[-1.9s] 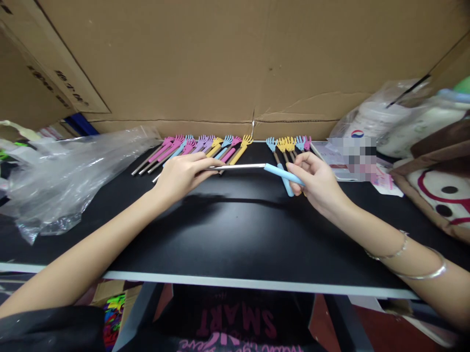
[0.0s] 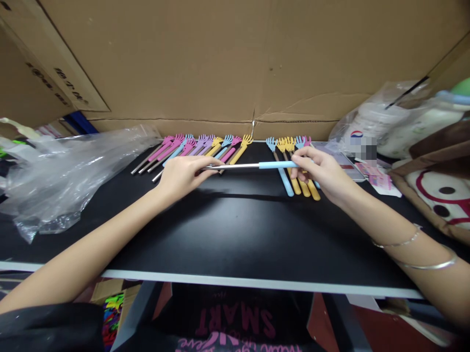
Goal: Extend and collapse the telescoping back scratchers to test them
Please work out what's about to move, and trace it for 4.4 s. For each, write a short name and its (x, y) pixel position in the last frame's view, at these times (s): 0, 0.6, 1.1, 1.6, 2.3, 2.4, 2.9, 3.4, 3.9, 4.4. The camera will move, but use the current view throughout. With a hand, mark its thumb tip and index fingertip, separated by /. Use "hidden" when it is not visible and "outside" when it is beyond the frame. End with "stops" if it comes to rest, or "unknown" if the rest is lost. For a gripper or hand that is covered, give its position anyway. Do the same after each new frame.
light blue back scratcher with metal shaft: (241, 166) (240, 170) (240, 170) (240, 174) (239, 178) (239, 177) (239, 176) (240, 180) (241, 182) (241, 185)
left hand: (217, 170)/(219, 165) (215, 169)/(219, 165) (217, 171)/(220, 166) (216, 172)/(222, 167) (217, 173)/(222, 171) (217, 173)/(222, 171) (216, 172)/(221, 170) (223, 179)/(226, 174) (225, 181)/(231, 173) (228, 187)/(228, 181)
right hand: (289, 156)/(295, 162) (281, 166)/(282, 176) (278, 175)/(283, 174) (277, 177)/(278, 181) (273, 182)/(276, 187) (273, 183)/(276, 187) (277, 178)/(278, 183) (271, 186)/(275, 184) (272, 190)/(276, 195) (270, 192)/(276, 193)

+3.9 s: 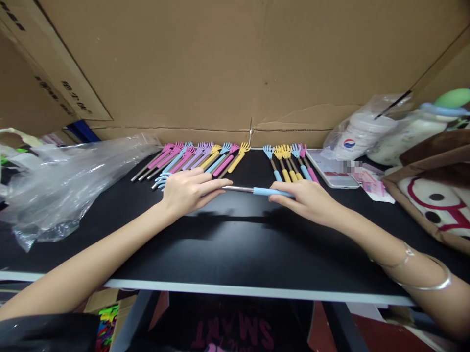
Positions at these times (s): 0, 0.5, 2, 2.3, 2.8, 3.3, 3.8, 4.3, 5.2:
left hand: (223, 189)/(228, 180) (225, 194)/(226, 188) (215, 184)/(210, 182) (214, 184)/(209, 180) (214, 185)/(212, 183) (219, 189)/(218, 187) (221, 194)/(221, 193) (217, 188)/(222, 183) (223, 195)/(226, 194)
right hand: (268, 197)/(273, 202) (266, 199)/(273, 199) (278, 189)/(287, 188) (275, 190)/(278, 187) (274, 192)/(279, 187) (275, 189)/(279, 186) (276, 189)/(278, 186) (276, 193)/(273, 185) (279, 186)/(274, 181)

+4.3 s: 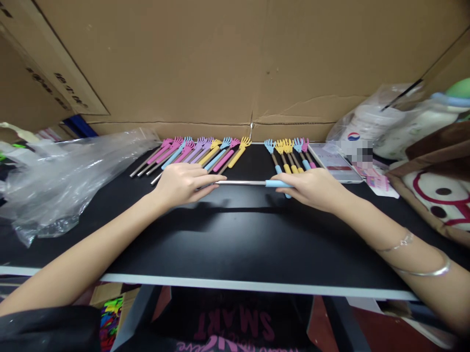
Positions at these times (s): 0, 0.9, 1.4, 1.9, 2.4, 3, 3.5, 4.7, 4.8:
light blue back scratcher with metal shaft: (245, 183) (246, 184) (246, 185) (244, 185) (245, 185) (246, 188) (246, 187) (245, 193) (245, 193)
left hand: (217, 183)/(222, 178) (223, 190)/(226, 189) (223, 189)/(223, 187) (219, 185)/(216, 181) (221, 186)/(221, 183) (226, 193)/(227, 196) (226, 190)/(225, 190) (226, 195)/(220, 192) (226, 196)/(221, 194)
right hand: (278, 188)/(274, 180) (281, 181)/(276, 175) (278, 188)/(280, 180) (273, 191)/(283, 189) (274, 191)/(280, 187) (275, 189)/(283, 186) (272, 187)/(281, 185) (268, 196)/(276, 192) (267, 196)/(276, 191)

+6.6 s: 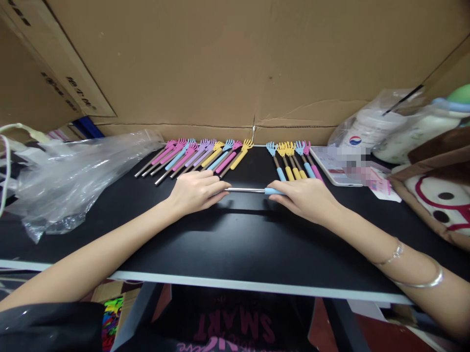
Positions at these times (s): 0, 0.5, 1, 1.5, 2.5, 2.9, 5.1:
light blue back scratcher with metal shaft: (248, 190) (248, 189) (247, 191) (248, 192) (249, 193) (248, 196) (254, 197)
left hand: (228, 190)/(226, 187) (226, 188)/(227, 182) (228, 190)/(228, 184) (229, 192)/(232, 188) (231, 195)/(235, 191) stops
right hand: (269, 195)/(273, 191) (269, 194)/(273, 194) (267, 194)/(271, 203) (266, 196)/(276, 195) (267, 198)/(272, 192) (264, 198)/(272, 202) unknown

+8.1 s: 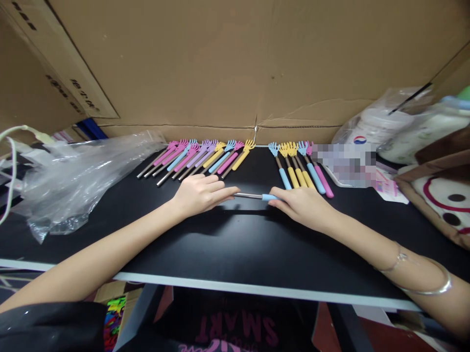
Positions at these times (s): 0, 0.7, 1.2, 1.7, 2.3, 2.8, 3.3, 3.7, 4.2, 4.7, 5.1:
light blue back scratcher with metal shaft: (250, 196) (252, 195) (251, 193) (250, 195) (256, 180) (257, 178) (259, 176) (258, 177) (259, 175) (258, 179) (254, 179)
left hand: (234, 196)/(236, 189) (237, 199)/(242, 195) (235, 194)/(237, 189) (236, 196)/(236, 188) (219, 174)/(221, 172) (221, 171)/(218, 181) (217, 168)/(218, 170) (221, 171)/(220, 172) (222, 178)/(220, 170) (222, 181)/(221, 172) (224, 173)/(220, 172)
right hand: (268, 200)/(277, 203) (271, 196)/(276, 191) (270, 197)/(273, 192) (268, 200)/(268, 204) (279, 188)/(280, 185) (280, 183)/(290, 179) (290, 170)/(289, 169) (292, 169)/(294, 175) (300, 163)/(303, 173) (296, 168)/(296, 179) (285, 177)/(290, 182)

